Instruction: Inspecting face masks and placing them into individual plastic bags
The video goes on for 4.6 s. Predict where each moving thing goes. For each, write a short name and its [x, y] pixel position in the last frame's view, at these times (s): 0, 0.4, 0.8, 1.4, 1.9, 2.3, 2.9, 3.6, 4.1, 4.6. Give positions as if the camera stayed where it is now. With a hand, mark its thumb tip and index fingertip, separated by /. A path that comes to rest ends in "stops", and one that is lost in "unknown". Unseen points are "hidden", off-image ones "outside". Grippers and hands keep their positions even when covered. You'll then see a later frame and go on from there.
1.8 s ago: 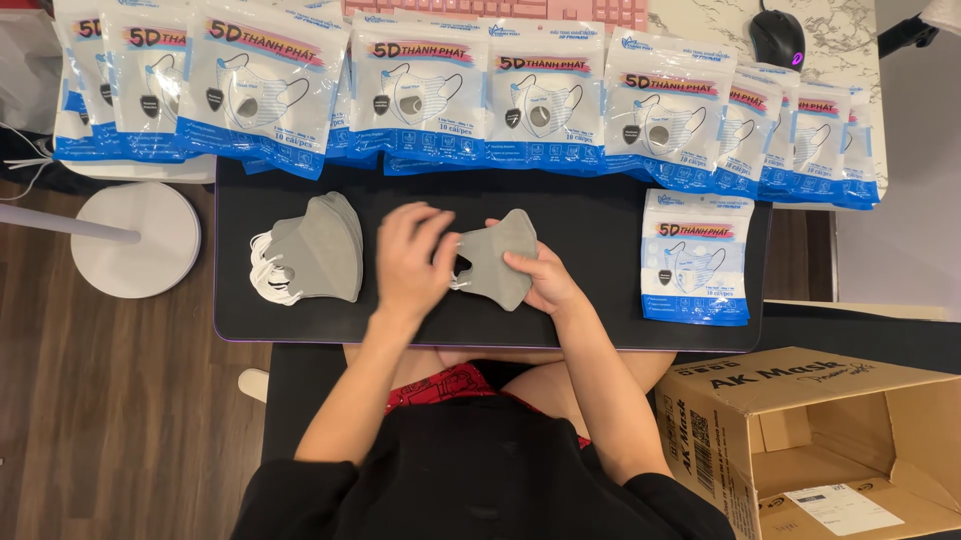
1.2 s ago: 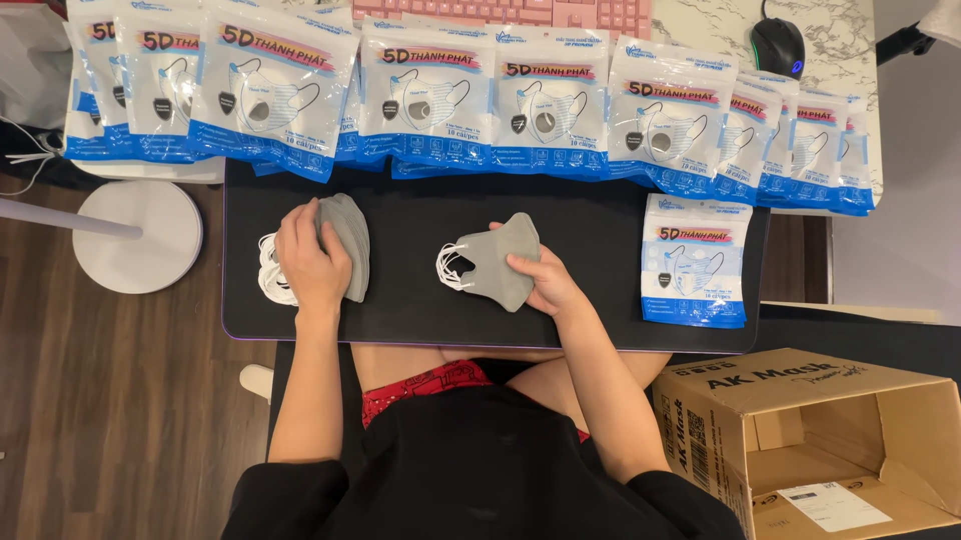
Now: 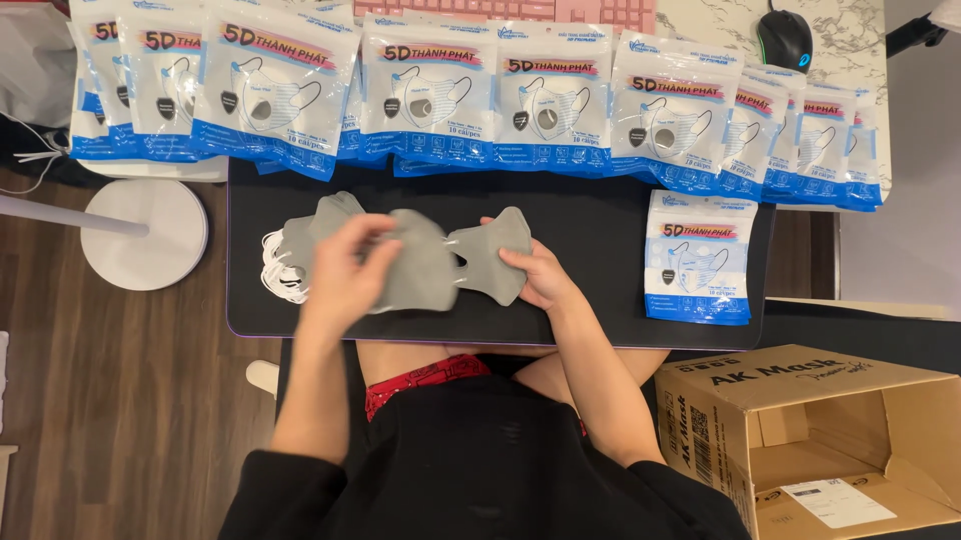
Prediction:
gray face mask: [411, 266] [498, 262] [505, 259] [492, 255] [495, 257] [495, 256] [496, 255] hidden hidden hidden
gray face mask: hidden [325, 235] [325, 235] [325, 235] [325, 235] [340, 232] [342, 237] [503, 259] [513, 248] [503, 242]
left hand: [397, 243]/[394, 225] [492, 234]/[493, 222] [499, 230]/[497, 218] [375, 211]/[371, 199] [321, 221]/[317, 210] [324, 220]/[315, 211] [306, 232]/[298, 239] [495, 240]/[494, 224] [503, 230]/[501, 217] [459, 244]/[463, 216]
right hand: [496, 250]/[486, 228] [505, 260]/[496, 243] [516, 245]/[496, 230] [494, 255]/[486, 226] [498, 258]/[488, 223] [500, 257]/[490, 223] [499, 254]/[490, 224] [510, 245]/[494, 229] [510, 250]/[494, 234] [499, 249]/[491, 229]

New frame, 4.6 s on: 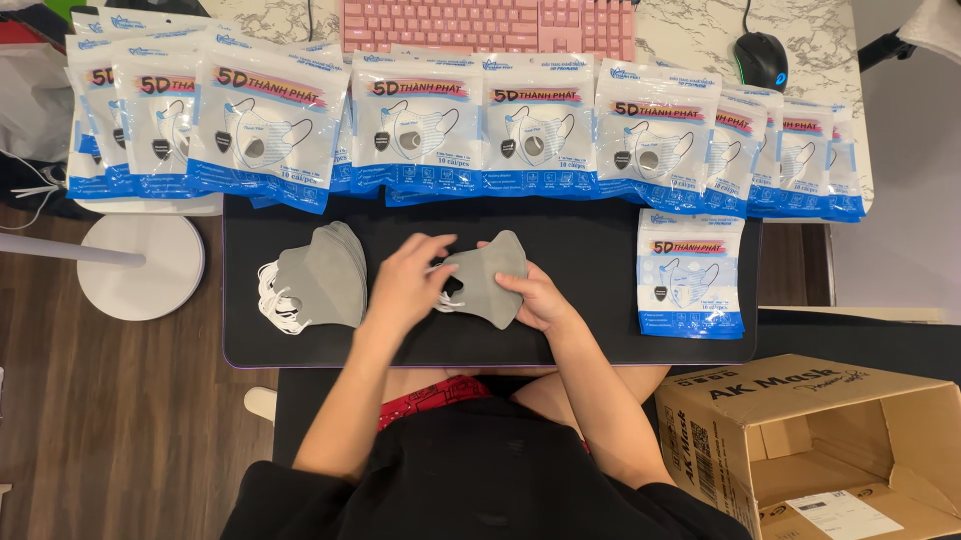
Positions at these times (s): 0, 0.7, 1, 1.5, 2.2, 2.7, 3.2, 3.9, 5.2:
gray face mask: [321, 278] [321, 278] [321, 278] [334, 279] [409, 291] [497, 285] [502, 280] [486, 282] [486, 280]
gray face mask: hidden hidden hidden hidden hidden [331, 277] [331, 277] [331, 277] [327, 317]
left hand: [452, 269]/[454, 242] [313, 258]/[309, 249] [322, 255]/[308, 246] [322, 256]/[307, 253] [379, 267]/[379, 255] [492, 253]/[495, 240] [493, 251]/[490, 240] [345, 248]/[338, 239] [306, 305]/[293, 308]

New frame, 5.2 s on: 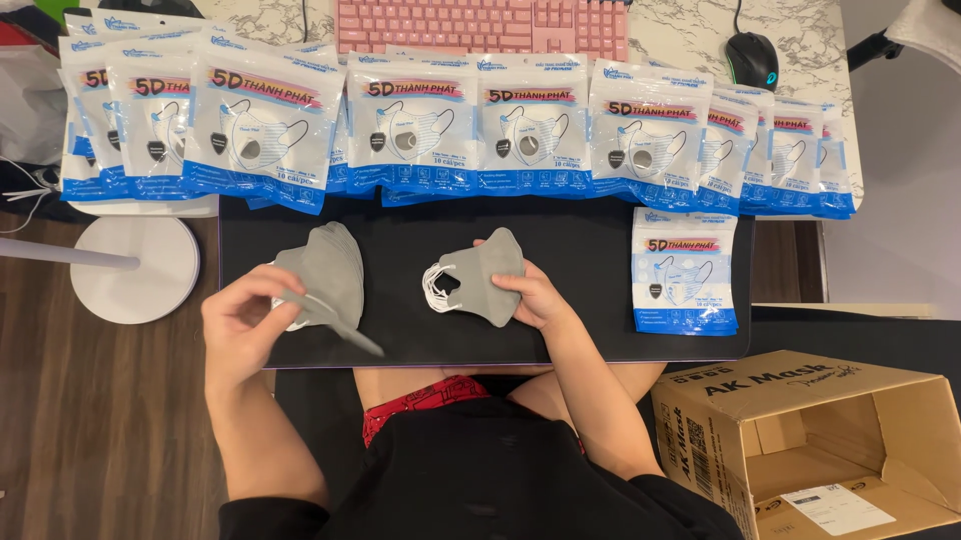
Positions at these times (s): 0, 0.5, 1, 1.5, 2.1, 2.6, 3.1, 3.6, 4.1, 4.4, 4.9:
stack of gray face masks: [483, 278] [502, 266] [501, 277] [487, 275] [483, 277] [482, 277] [483, 276] [482, 277] [482, 276] [496, 270] [498, 277]
gray face mask: [326, 315] [468, 297] [495, 279] [487, 275] [483, 277] [482, 277] [483, 276] [482, 276] [483, 276] [500, 267] hidden
gray face mask: hidden [329, 277] [329, 277] [329, 277] [329, 277] [329, 277] [329, 277] [337, 274] [347, 275] [455, 298] [496, 278]
left hand: [304, 304]/[291, 307] [457, 274]/[462, 250] [488, 251]/[488, 240] [468, 265]/[476, 243] [335, 246]/[335, 240] [320, 246]/[309, 233] [319, 246]/[307, 239] [317, 243]/[309, 242] [323, 252]/[311, 263] [443, 267]/[445, 247] [490, 246]/[488, 232]
right hand: [490, 280]/[479, 247] [490, 279]/[479, 249] [517, 261]/[494, 249] [490, 278]/[482, 255] [486, 275]/[477, 250] [486, 276]/[476, 251] [487, 276]/[476, 249] [487, 275]/[477, 248] [488, 275]/[478, 249] [487, 274]/[477, 249] [519, 256]/[493, 246]

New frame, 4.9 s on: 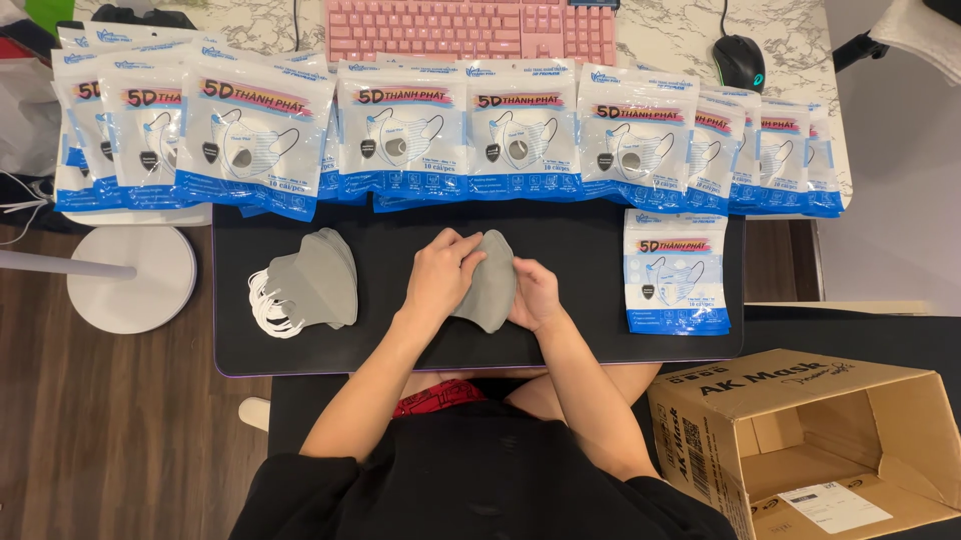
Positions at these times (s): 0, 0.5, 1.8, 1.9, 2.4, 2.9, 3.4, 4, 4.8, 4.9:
gray face mask: [314, 280] [314, 280] [314, 280] [314, 280] [327, 276] [428, 290] [487, 280] [489, 280] [477, 275] [477, 275]
left hand: [482, 250]/[480, 237] [484, 255]/[475, 233] [309, 259]/[300, 248] [309, 259]/[298, 248] [307, 258]/[302, 270] [427, 263]/[415, 247] [486, 250]/[480, 241] [486, 254]/[480, 243] [644, 297]/[624, 285] [647, 298]/[619, 289]
right hand: [511, 259]/[486, 250] [484, 280]/[475, 256] [481, 278]/[469, 249] [482, 279]/[470, 249] [481, 278]/[471, 251] [482, 277]/[471, 252] [501, 278]/[487, 260] [480, 285]/[475, 266] [501, 287]/[500, 272] [495, 284]/[495, 271]

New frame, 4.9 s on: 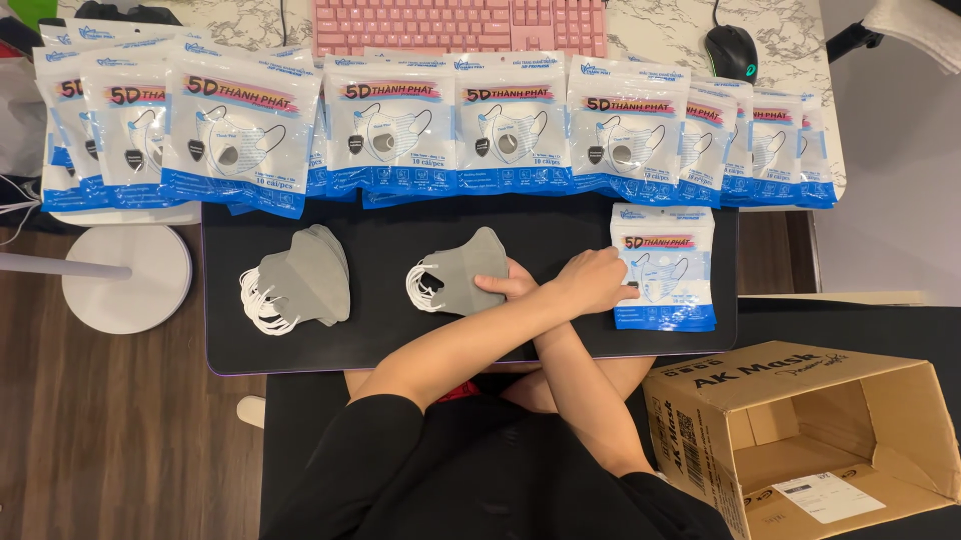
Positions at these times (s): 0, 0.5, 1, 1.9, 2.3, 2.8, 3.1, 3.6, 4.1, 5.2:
stack of gray face masks: [466, 273] [500, 241] [492, 308] [468, 337] [482, 313] [493, 332] [492, 338] [501, 343] [504, 337] [471, 307]
blue and white plastic mask bag: [662, 267] [480, 318] [421, 288] [425, 288] [423, 282] [416, 289] [422, 292] [422, 314] [474, 293] [466, 305]
left hand: [640, 293]/[612, 285] [457, 269]/[474, 275] [476, 341]/[462, 297] [460, 332]/[458, 318] [462, 324]/[457, 307] [462, 324]/[476, 298] [465, 333]/[480, 315] [478, 343]/[487, 321] [483, 348]/[471, 341] [506, 373]/[483, 386]
right hand: [487, 282]/[487, 268] [478, 289]/[483, 277] [464, 307]/[472, 297] [471, 343]/[471, 320] [479, 318]/[485, 302] [472, 329]/[481, 324] [466, 328]/[479, 339] [480, 337]/[490, 343] [487, 330]/[491, 334] [486, 330]/[480, 329]

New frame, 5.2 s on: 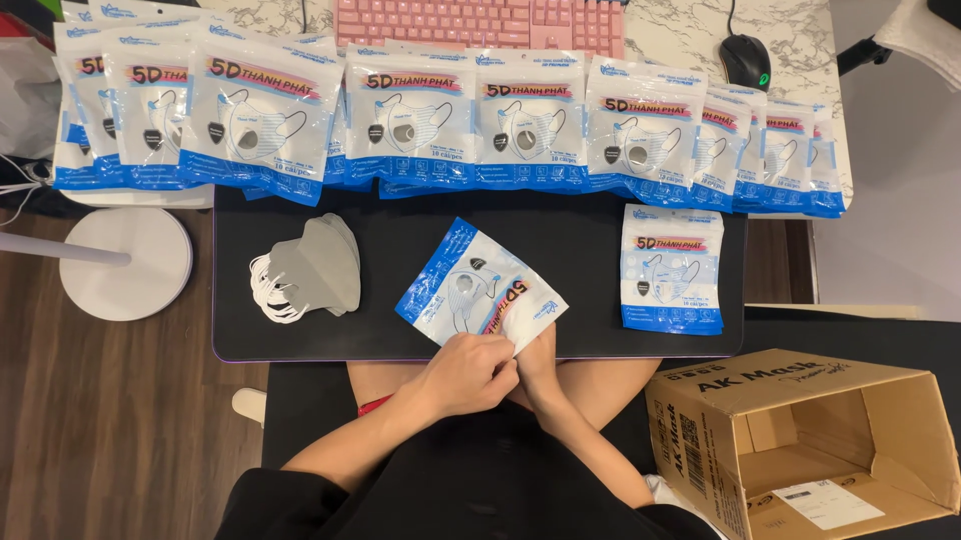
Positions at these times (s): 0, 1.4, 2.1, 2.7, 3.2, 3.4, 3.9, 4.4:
blue and white plastic mask bag: [482, 293] [499, 288] [488, 299] [490, 307] [487, 313] [486, 318] stops
left hand: [519, 362]/[494, 375] [466, 310]/[477, 302] [443, 304]/[447, 302] [452, 299]/[464, 309] [454, 297]/[466, 310] [455, 301]/[469, 312] [469, 307]/[482, 318] [478, 310]/[485, 319]
right hand: [497, 321]/[490, 320] [516, 322]/[526, 300] [541, 315]/[569, 304] [525, 305]/[521, 301] [506, 314]/[509, 297] [513, 306]/[513, 308] [491, 313]/[496, 314] [490, 315]/[493, 316]

